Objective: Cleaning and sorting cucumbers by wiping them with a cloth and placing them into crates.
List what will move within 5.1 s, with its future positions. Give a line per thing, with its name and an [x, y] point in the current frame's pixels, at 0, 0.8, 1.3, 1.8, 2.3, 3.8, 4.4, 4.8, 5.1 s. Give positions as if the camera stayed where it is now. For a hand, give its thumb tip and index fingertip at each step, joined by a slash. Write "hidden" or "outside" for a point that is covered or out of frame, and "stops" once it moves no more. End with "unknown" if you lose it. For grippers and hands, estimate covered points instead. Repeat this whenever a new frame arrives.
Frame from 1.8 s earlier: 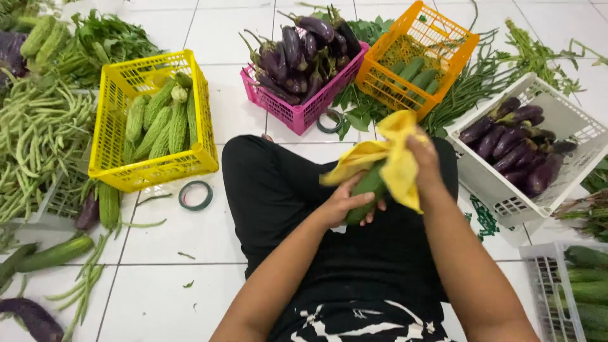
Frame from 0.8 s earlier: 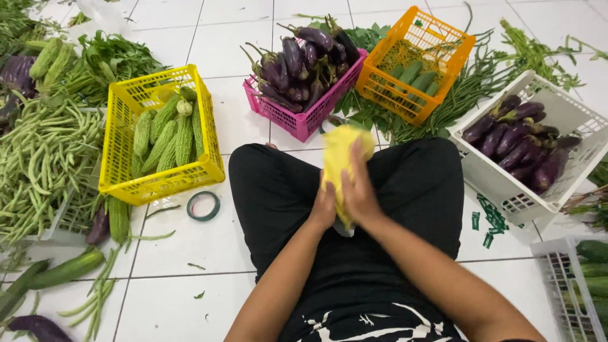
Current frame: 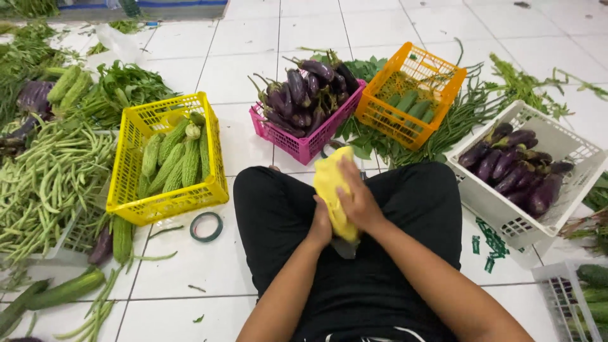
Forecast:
green cucumber: hidden [350, 216] [348, 226] [352, 210] [356, 196] [366, 187] [369, 204] [371, 207] [372, 211]
yellow cloth: [333, 190] [347, 183] [347, 178] [335, 183] [380, 180] [377, 190] [378, 175] [386, 186] [371, 192]
left hand: [315, 201]/[333, 188] [337, 207]/[343, 188] [340, 211]/[349, 200] [326, 197]/[337, 190] [338, 198]/[340, 183] [358, 214]/[349, 187] [365, 235]/[365, 225] [363, 229]/[359, 220] [360, 236]/[358, 225]
right hand: [336, 189]/[337, 163] [347, 170]/[352, 144] [351, 167]/[358, 147] [335, 185]/[351, 155] [393, 163]/[392, 162] [385, 162]/[384, 155] [391, 165]/[399, 158] [384, 178]/[393, 188] [412, 176]/[409, 187]

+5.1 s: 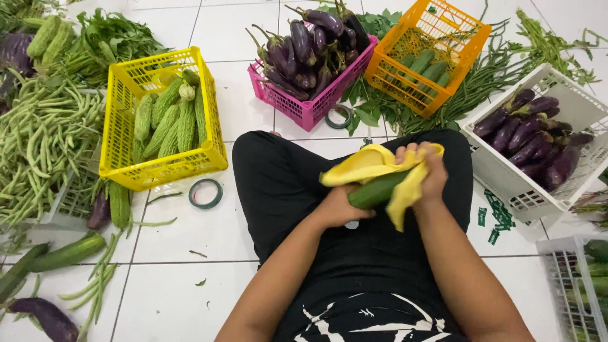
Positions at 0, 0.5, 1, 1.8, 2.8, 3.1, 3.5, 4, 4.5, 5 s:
green cucumber: [382, 188] [372, 182] [338, 167] [361, 199] [354, 214] [357, 215] [356, 217] [361, 202] [347, 203] [337, 171]
yellow cloth: [382, 168] [391, 175] [367, 192] [390, 148] [362, 171] [358, 176] [357, 177] [362, 159] [342, 169] [341, 168]
left hand: [368, 214]/[365, 202] [369, 199]/[354, 175] [364, 179]/[353, 155] [382, 210]/[375, 188] [360, 191]/[368, 202] [361, 194]/[375, 202] [357, 184]/[363, 185] [358, 188]/[362, 182] [338, 176]/[351, 181] [347, 176]/[349, 176]
right hand: [428, 152]/[423, 164] [392, 150]/[399, 156] [386, 158]/[371, 163] [411, 128]/[407, 125] [356, 155]/[366, 148] [369, 152]/[375, 152] [359, 160]/[364, 137] [371, 138]/[388, 114] [350, 150]/[354, 124] [350, 169]/[348, 138]

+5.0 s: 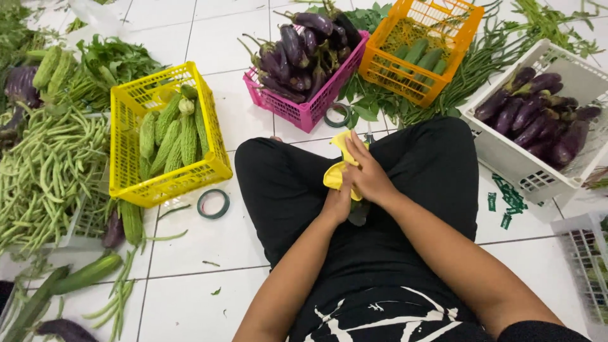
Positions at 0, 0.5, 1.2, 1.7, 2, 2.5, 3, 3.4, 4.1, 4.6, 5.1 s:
green cucumber: [337, 170] [324, 138] [337, 154] [363, 184] [346, 192] [361, 193] [365, 178] [369, 167] [313, 158] [313, 156] [360, 169]
yellow cloth: [340, 167] [332, 163] [342, 169] [369, 151] [350, 157] [363, 149] [335, 154] [378, 140] [346, 163] [347, 159] [374, 144]
left hand: [346, 174]/[349, 174] [318, 169]/[334, 165] [330, 171]/[345, 169] [345, 175]/[363, 177] [325, 166]/[353, 176] [355, 177]/[354, 177] [335, 165]/[340, 170] [358, 193]/[347, 164] [334, 161]/[306, 148] [322, 160]/[314, 148] [352, 172]/[356, 161]
right hand: [349, 167]/[345, 137] [331, 178]/[320, 156] [341, 174]/[344, 148] [389, 139]/[381, 137] [352, 154]/[356, 143] [368, 139]/[371, 132] [336, 164]/[336, 138] [403, 125]/[396, 128] [354, 157]/[344, 170] [348, 167]/[345, 165] [397, 145]/[388, 139]

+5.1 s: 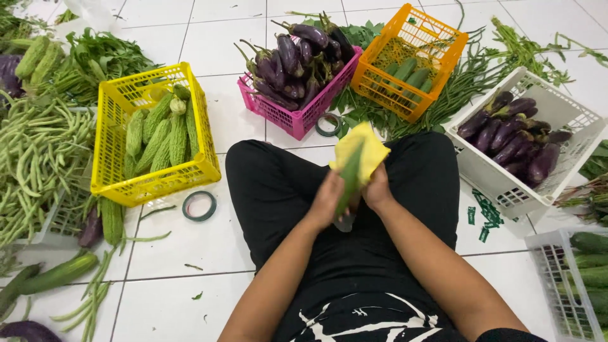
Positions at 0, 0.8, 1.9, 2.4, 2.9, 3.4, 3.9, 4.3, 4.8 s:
green cucumber: [349, 176] [345, 198] [351, 196] [343, 198] [348, 195] [340, 200] [334, 208] [317, 142] [338, 210]
yellow cloth: [363, 152] [349, 164] [362, 161] [354, 166] [356, 163] [355, 160] [342, 157] [328, 174] [337, 174]
left hand: [340, 179]/[344, 168] [344, 182]/[347, 173] [324, 177]/[359, 187] [346, 205]/[348, 198] [345, 198]/[352, 199] [331, 174]/[348, 208] [325, 183]/[345, 185] [285, 173]/[315, 160] [329, 188]/[340, 182]
right hand: [385, 154]/[376, 148] [360, 163]/[365, 132] [395, 151]/[385, 160] [360, 157]/[367, 162] [377, 147]/[375, 151] [359, 156]/[357, 150] [343, 163]/[351, 137] [313, 196]/[306, 167] [344, 179]/[347, 148]

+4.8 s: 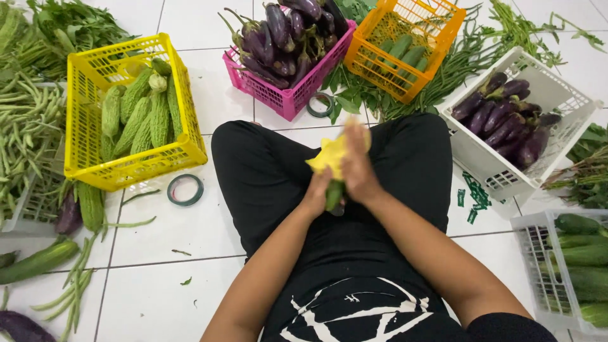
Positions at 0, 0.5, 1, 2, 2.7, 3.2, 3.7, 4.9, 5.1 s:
green cucumber: [334, 192] [347, 181] [340, 187] [355, 179] [331, 140] [345, 86] [371, 51] [338, 73] [345, 79]
yellow cloth: [334, 155] [350, 143] [343, 151] [356, 149] [362, 165] [444, 119] [384, 27] [348, 57] [354, 64]
left hand: [325, 169]/[335, 163] [348, 181]/[346, 155] [340, 178]/[340, 163] [351, 179]/[348, 166] [349, 148]/[326, 127] [359, 102]/[345, 71] [374, 31]/[377, 21] [345, 81]/[336, 70] [350, 82]/[343, 70]
right hand: [342, 159]/[345, 127] [373, 130]/[377, 105] [352, 146]/[371, 111] [367, 133]/[369, 138] [364, 147]/[357, 147] [492, 108]/[489, 100] [386, 27]/outside [365, 53]/[361, 52] [381, 56]/[369, 51]

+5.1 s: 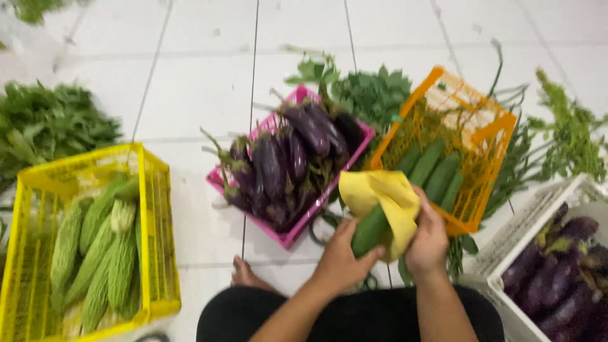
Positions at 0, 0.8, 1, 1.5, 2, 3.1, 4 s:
green cucumber: [371, 230] [368, 258] [370, 281] [353, 248] [331, 175] [335, 202] [387, 243]
yellow cloth: [385, 201] [374, 232] [374, 252] [367, 198] [332, 205] [342, 215] [365, 254]
left hand: [378, 248]/[369, 216] [378, 274]/[372, 254] [380, 295]/[377, 291] [367, 243]/[363, 226] [313, 208]/[320, 188] [330, 218]/[326, 197] unknown
right hand: [426, 204]/[408, 184] [410, 215]/[412, 223] [433, 234]/[428, 251] [368, 213]/[399, 175] [323, 253]/[335, 205] [340, 244]/[339, 218] [385, 226]/[382, 229]

